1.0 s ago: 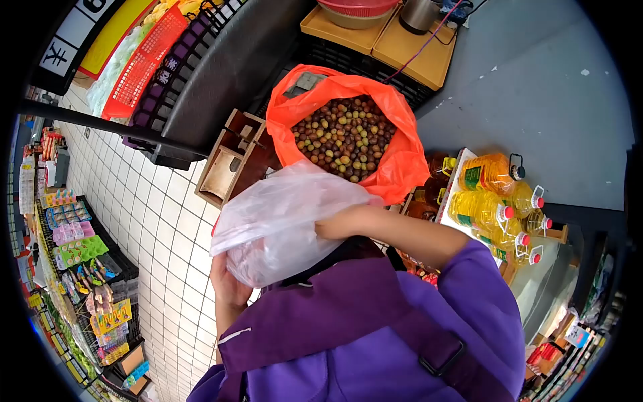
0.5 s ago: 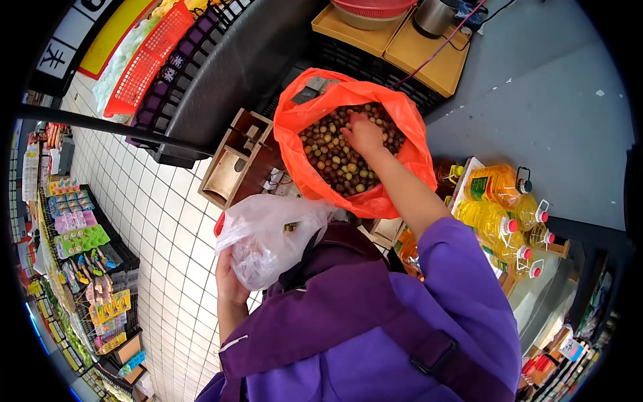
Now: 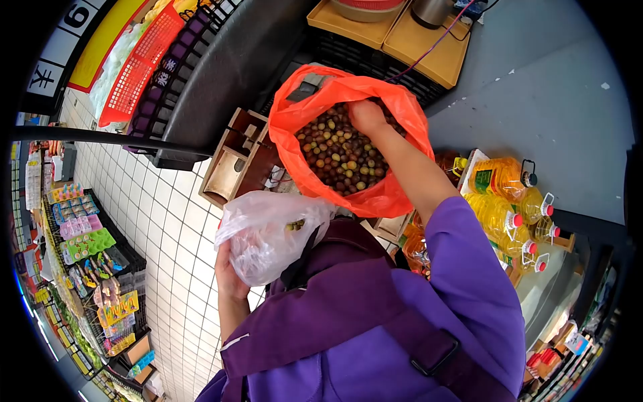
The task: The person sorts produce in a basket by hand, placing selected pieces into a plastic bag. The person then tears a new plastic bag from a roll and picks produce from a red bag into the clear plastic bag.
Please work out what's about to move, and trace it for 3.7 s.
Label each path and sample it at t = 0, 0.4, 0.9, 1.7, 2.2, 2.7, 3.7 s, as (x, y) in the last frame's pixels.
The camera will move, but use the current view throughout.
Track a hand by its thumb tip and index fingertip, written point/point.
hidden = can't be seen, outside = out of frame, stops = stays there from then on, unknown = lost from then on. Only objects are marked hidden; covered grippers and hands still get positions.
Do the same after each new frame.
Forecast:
clear plastic bag: (269, 234) (271, 231) (276, 229) (306, 213) (300, 222) (296, 219) (290, 219)
left hand: (224, 238)/(241, 223) (226, 231)/(245, 217) (231, 227)/(249, 214) (287, 190)/(299, 189) (275, 205)/(288, 200) (271, 205)/(284, 200) (262, 207)/(277, 200)
right hand: (348, 111)/(350, 105) (339, 122)/(338, 114) (332, 143)/(335, 138) (329, 178)/(331, 162) (377, 119)/(371, 107) (340, 139)/(342, 127) (375, 112)/(367, 109)

